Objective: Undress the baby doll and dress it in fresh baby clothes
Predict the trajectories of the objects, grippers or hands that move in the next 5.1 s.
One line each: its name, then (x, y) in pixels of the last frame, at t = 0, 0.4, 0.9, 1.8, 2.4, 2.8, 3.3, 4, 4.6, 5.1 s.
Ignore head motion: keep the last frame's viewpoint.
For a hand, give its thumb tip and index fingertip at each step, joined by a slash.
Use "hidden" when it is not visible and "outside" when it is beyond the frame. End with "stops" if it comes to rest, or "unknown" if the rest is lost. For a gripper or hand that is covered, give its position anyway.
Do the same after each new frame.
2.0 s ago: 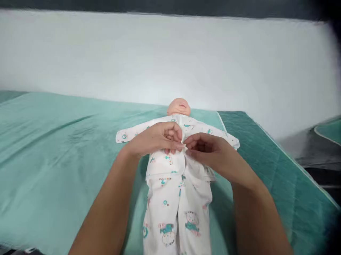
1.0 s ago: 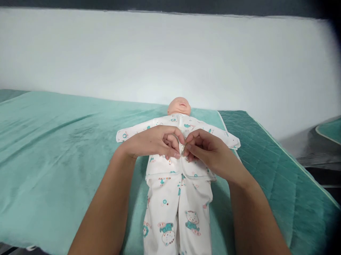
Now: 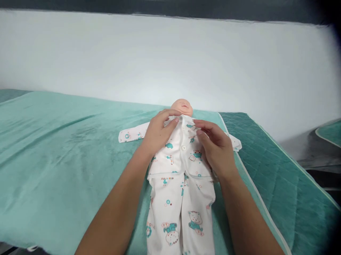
left hand: (179, 119)/(183, 116) (184, 122)/(188, 118) (181, 124)/(188, 118) (179, 122)/(186, 119) (177, 121)/(185, 119) (148, 128)/(154, 120) (120, 138)/(124, 126) (114, 142)/(120, 132) stops
right hand: (201, 131)/(196, 126) (188, 137)/(186, 123) (185, 129)/(182, 119) (181, 144)/(186, 123) (185, 152)/(192, 129) (209, 179)/(208, 157) (238, 149)/(236, 142) (199, 188)/(204, 180) (189, 232)/(198, 218) outside

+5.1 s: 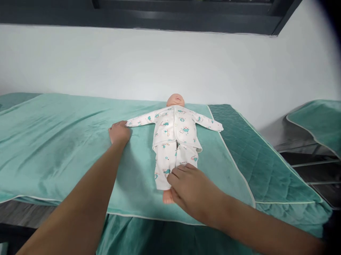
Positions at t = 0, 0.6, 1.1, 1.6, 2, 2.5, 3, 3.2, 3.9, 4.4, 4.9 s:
white printed baby pants: (175, 162) (177, 167) (178, 167) (177, 171) stops
right hand: (174, 192)/(173, 191) (198, 189)/(194, 192) (200, 201)/(197, 203) (188, 173)/(182, 169) (177, 140)/(173, 143) (181, 148)/(177, 149) (174, 142)/(167, 139) (167, 141)/(163, 140) (158, 130)/(156, 134) (178, 143)/(172, 143) (179, 145)/(173, 143)

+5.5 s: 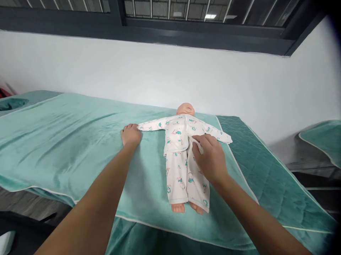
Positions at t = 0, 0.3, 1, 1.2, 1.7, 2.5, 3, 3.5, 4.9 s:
baby doll: (185, 145) (185, 145) (185, 145) (185, 145) (185, 145) (186, 146) (185, 136) stops
white printed baby pants: (186, 179) (186, 179) (186, 179) (186, 179) (186, 179) (186, 179) (185, 162) stops
left hand: (136, 130)/(138, 127) (136, 130)/(138, 126) (135, 132)/(138, 122) (137, 131)/(140, 122) (136, 129)/(138, 125) (172, 131)/(173, 135) (178, 121)/(178, 121) (166, 149)/(165, 143) unknown
right hand: (195, 144)/(191, 139) (186, 149)/(184, 149) (214, 151)/(212, 146) (228, 136)/(234, 133) (231, 135)/(233, 133) (203, 133)/(201, 140) (203, 124)/(197, 127) (210, 156)/(211, 147) unknown

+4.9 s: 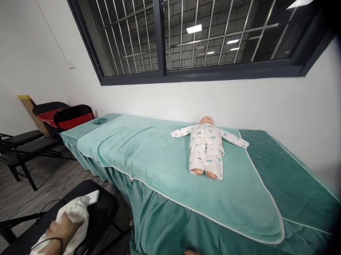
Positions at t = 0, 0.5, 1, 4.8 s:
cream baby garment with green print: hidden hidden (153, 182) (271, 175)

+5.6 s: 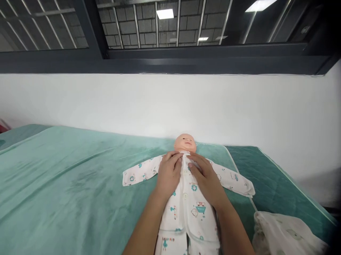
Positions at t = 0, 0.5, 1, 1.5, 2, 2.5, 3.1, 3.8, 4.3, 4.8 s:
left hand: (180, 158)/(186, 154) (179, 159)/(187, 154) (179, 159)/(186, 153) (179, 159)/(186, 154) (179, 160)/(188, 155) (179, 160)/(184, 157) (186, 173)/(187, 175) (182, 170)/(183, 175) (186, 174)/(186, 178) (183, 172)/(185, 176)
right hand: (191, 164)/(187, 157) (191, 164)/(187, 158) (190, 164)/(186, 157) (190, 164)/(186, 156) (191, 163)/(191, 152) (197, 162)/(195, 156) (189, 169)/(188, 174) (189, 165)/(194, 176) (191, 172)/(190, 176) (190, 171)/(189, 176)

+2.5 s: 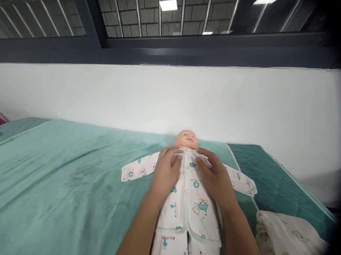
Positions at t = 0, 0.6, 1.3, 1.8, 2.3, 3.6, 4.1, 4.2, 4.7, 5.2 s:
left hand: (179, 156)/(185, 153) (186, 169)/(188, 172) (183, 166)/(184, 172) (187, 170)/(186, 174) (183, 168)/(185, 173) (188, 192)/(187, 192) (188, 195)/(187, 197) (187, 195)/(187, 197) (189, 199)/(188, 195) (183, 184)/(181, 185)
right hand: (199, 158)/(196, 152) (190, 165)/(189, 171) (190, 162)/(195, 173) (192, 169)/(191, 173) (191, 168)/(190, 172) (194, 192)/(193, 193) (196, 192)/(193, 199) (196, 192)/(193, 199) (192, 187)/(190, 198) (204, 175)/(205, 183)

